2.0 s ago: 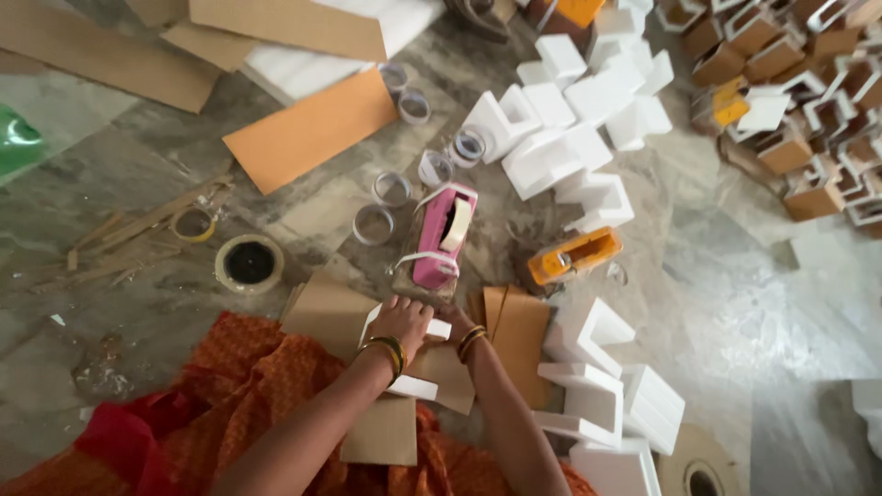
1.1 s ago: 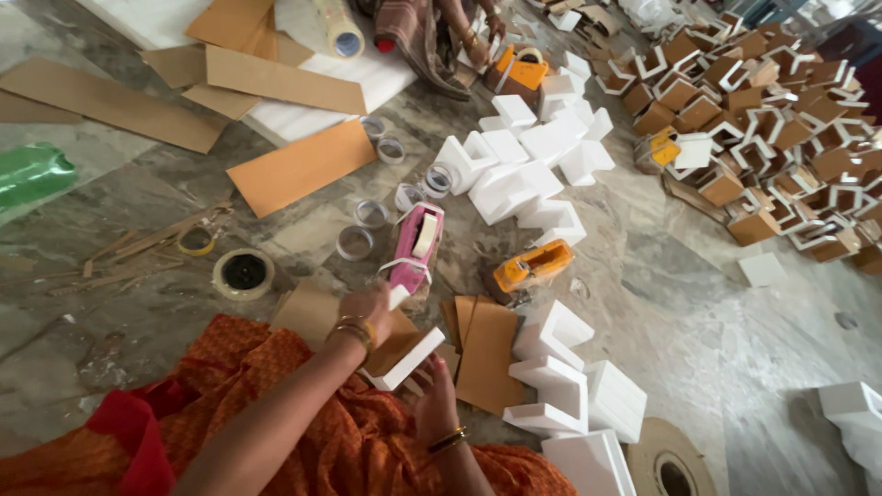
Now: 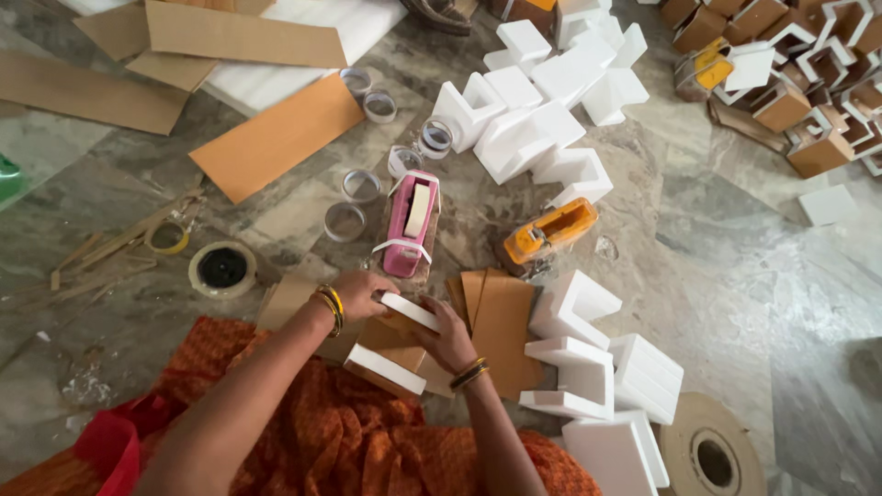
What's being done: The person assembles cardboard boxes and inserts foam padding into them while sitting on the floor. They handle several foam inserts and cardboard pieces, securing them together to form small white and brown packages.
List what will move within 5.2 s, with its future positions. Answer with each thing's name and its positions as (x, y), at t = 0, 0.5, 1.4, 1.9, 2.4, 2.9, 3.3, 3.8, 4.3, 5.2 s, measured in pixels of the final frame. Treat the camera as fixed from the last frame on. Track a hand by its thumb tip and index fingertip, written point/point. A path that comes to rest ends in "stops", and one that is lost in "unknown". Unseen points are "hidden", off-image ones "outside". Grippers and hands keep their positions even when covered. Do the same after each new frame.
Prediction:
cardboard-wrapped U-shaped foam insert: (395, 344) (395, 339) (399, 342) (401, 339) (400, 340) (399, 336) (406, 347) (401, 339) (371, 322) (372, 317)
left hand: (386, 311)/(395, 292) (419, 237)/(406, 240) (396, 329)/(377, 283) (393, 327)/(381, 277) (397, 316)/(397, 272) (416, 267)/(403, 268) (407, 299)/(400, 297) (379, 279)/(371, 266) (394, 324)/(400, 264) (393, 323)/(392, 282)
right hand: (418, 327)/(421, 303) (415, 324)/(419, 300) (418, 326)/(422, 300) (420, 326)/(421, 300) (420, 322)/(423, 296) (420, 323)/(424, 299) (422, 324)/(425, 299) (419, 324)/(425, 297) (400, 303)/(398, 282) (415, 328)/(415, 330)

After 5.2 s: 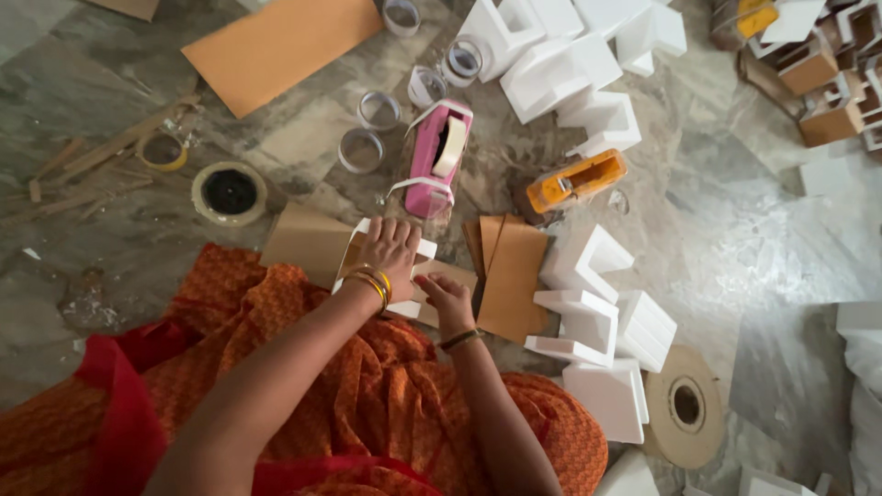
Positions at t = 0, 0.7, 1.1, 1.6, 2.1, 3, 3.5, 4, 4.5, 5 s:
cardboard-wrapped U-shaped foam insert: (386, 267) (396, 284) (387, 290) (399, 269) (409, 283) (401, 282) (401, 278) (404, 291) stops
left hand: (408, 275)/(409, 233) (422, 278)/(412, 255) (417, 278)/(408, 256) (399, 253)/(373, 235) (418, 210)/(402, 202) (411, 276)/(400, 285) (409, 267)/(404, 274) (443, 230)/(416, 219) (434, 224)/(418, 232) (394, 220)/(370, 199)
right hand: (425, 280)/(424, 282) (445, 227)/(440, 232) (416, 252)/(412, 254) (445, 273)/(442, 270) (422, 298)/(470, 253) (421, 293)/(469, 249) (428, 300)/(459, 246) (428, 303)/(452, 254) (428, 310)/(445, 258) (432, 310)/(447, 258)

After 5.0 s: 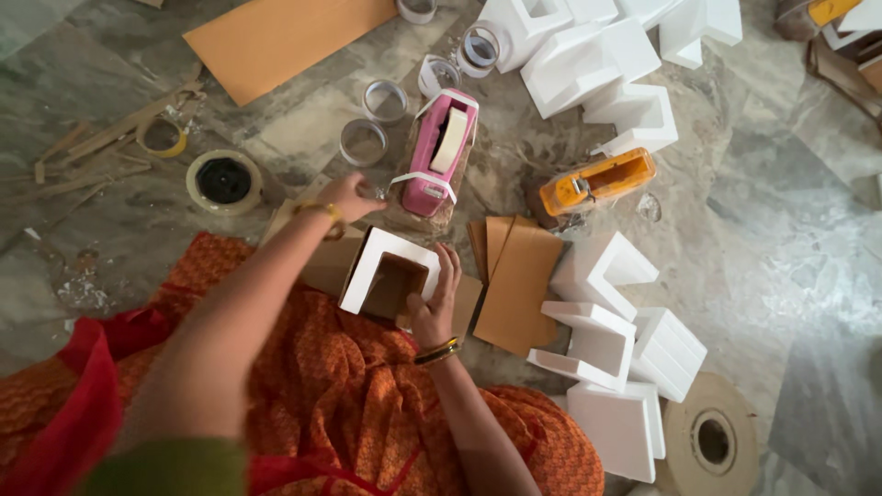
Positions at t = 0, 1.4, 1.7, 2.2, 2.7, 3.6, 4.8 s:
cardboard-wrapped U-shaped foam insert: (393, 277) (376, 290) (391, 282) (344, 289) (869, 473) hidden hidden
white U-shaped foam insert: (615, 428) (615, 428) (615, 428) (615, 428) (615, 428) (528, 290) (438, 271)
left hand: (388, 206)/(368, 184) (354, 308)/(326, 252) (360, 295)/(337, 244) (349, 299)/(328, 266) (290, 247)/(280, 232) (315, 235)/(313, 231) (302, 228)/(278, 197)
right hand: (418, 300)/(435, 246) (768, 275)/(864, 207) (404, 297)/(458, 258) (375, 335)/(416, 286) (779, 472)/(801, 451) (519, 306)/(557, 278) (460, 281)/(488, 252)

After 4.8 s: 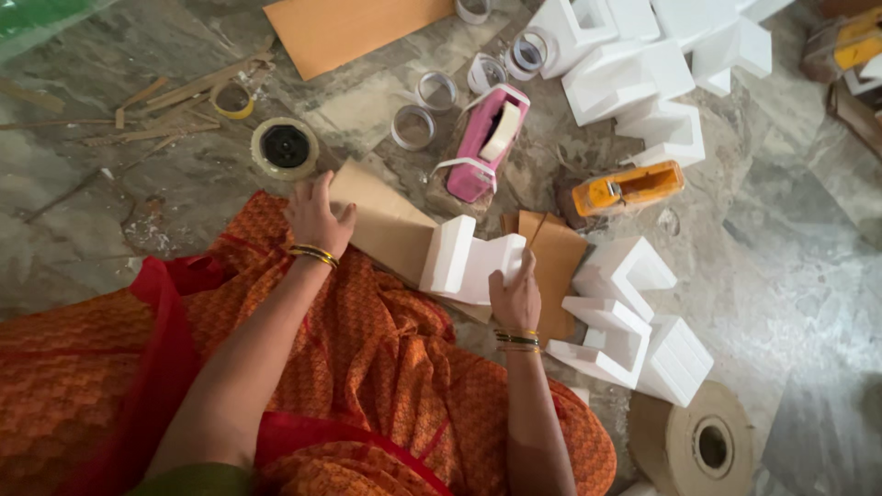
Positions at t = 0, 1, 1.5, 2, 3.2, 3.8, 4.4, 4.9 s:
white U-shaped foam insert: (475, 262) (419, 242) (437, 238) (436, 236) (420, 233) (431, 239) (434, 230) (437, 240)
small orange-brown cardboard sheet: (557, 273) (557, 273) (581, 260) (594, 242) (392, 175) (405, 204) (425, 191) (467, 230)
left hand: (350, 209)/(331, 177) (397, 247)/(376, 225) (414, 241)/(396, 221) (413, 237)/(393, 219) (423, 244)/(409, 186) (408, 256)/(388, 205) (405, 249)/(389, 199) (402, 249)/(405, 202)
right hand: (497, 272)/(525, 247) (484, 262)/(490, 260) (520, 280)/(541, 275) (519, 277)/(580, 278) (384, 270)/(399, 219) (376, 280)/(388, 246) (491, 293)/(484, 282) (486, 291)/(496, 266)

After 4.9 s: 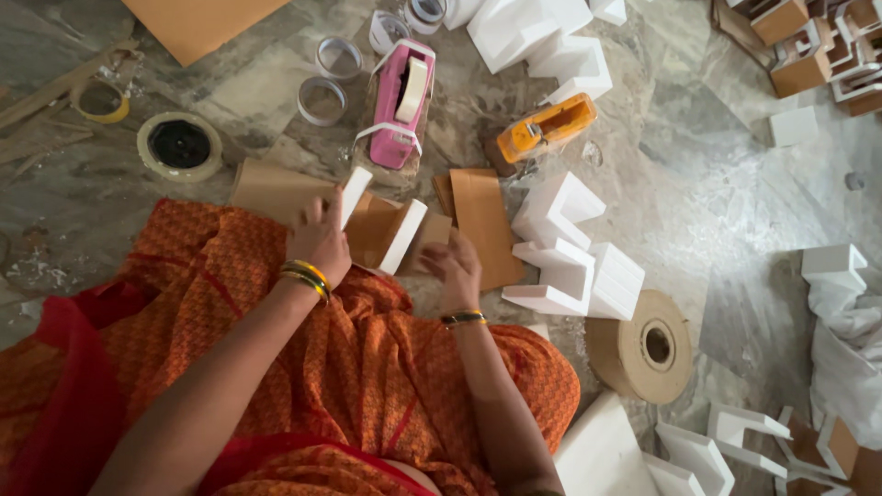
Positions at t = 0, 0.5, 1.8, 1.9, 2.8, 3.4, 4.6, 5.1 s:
white U-shaped foam insert: (376, 223) (385, 230) (382, 255) (381, 257) (381, 256) (379, 256) (375, 238) (373, 237)
small orange-brown cardboard sheet: (375, 230) (385, 233) (383, 257) (381, 260) (381, 262) (379, 260) (375, 240) (372, 237)
left hand: (341, 240)/(332, 190) (379, 275)/(375, 194) (410, 369)/(427, 298) (412, 368)/(426, 299) (421, 341)/(422, 289) (364, 230)/(336, 203) (369, 281)/(372, 216) (367, 282)/(364, 219)
right hand: (439, 264)/(444, 237) (433, 278)/(419, 252) (377, 293)/(396, 224) (375, 294)/(393, 224) (376, 296)/(393, 226) (365, 298)/(386, 227) (418, 168)/(414, 165) (396, 237)/(398, 243)

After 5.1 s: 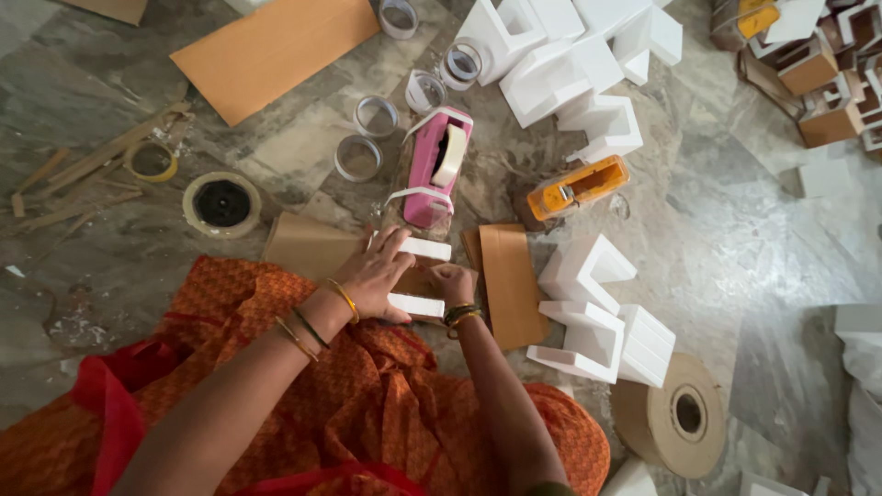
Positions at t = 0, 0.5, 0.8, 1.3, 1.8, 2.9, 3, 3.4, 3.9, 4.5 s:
left hand: (406, 321)/(406, 258) (400, 295)/(414, 268) (410, 331)/(415, 267) (404, 322)/(418, 262) (406, 316)/(418, 262) (410, 316)/(416, 258) (409, 318)/(425, 258) (404, 321)/(424, 262) (403, 326)/(420, 264) (407, 323)/(426, 268)
right hand: (426, 271)/(426, 277) (448, 217)/(440, 217) (441, 225)/(437, 224) (455, 236)/(447, 239) (447, 277)/(443, 272) (439, 285)/(439, 287) (435, 281)/(435, 281) (432, 275)/(432, 280) (440, 220)/(436, 220) (461, 281)/(459, 257)

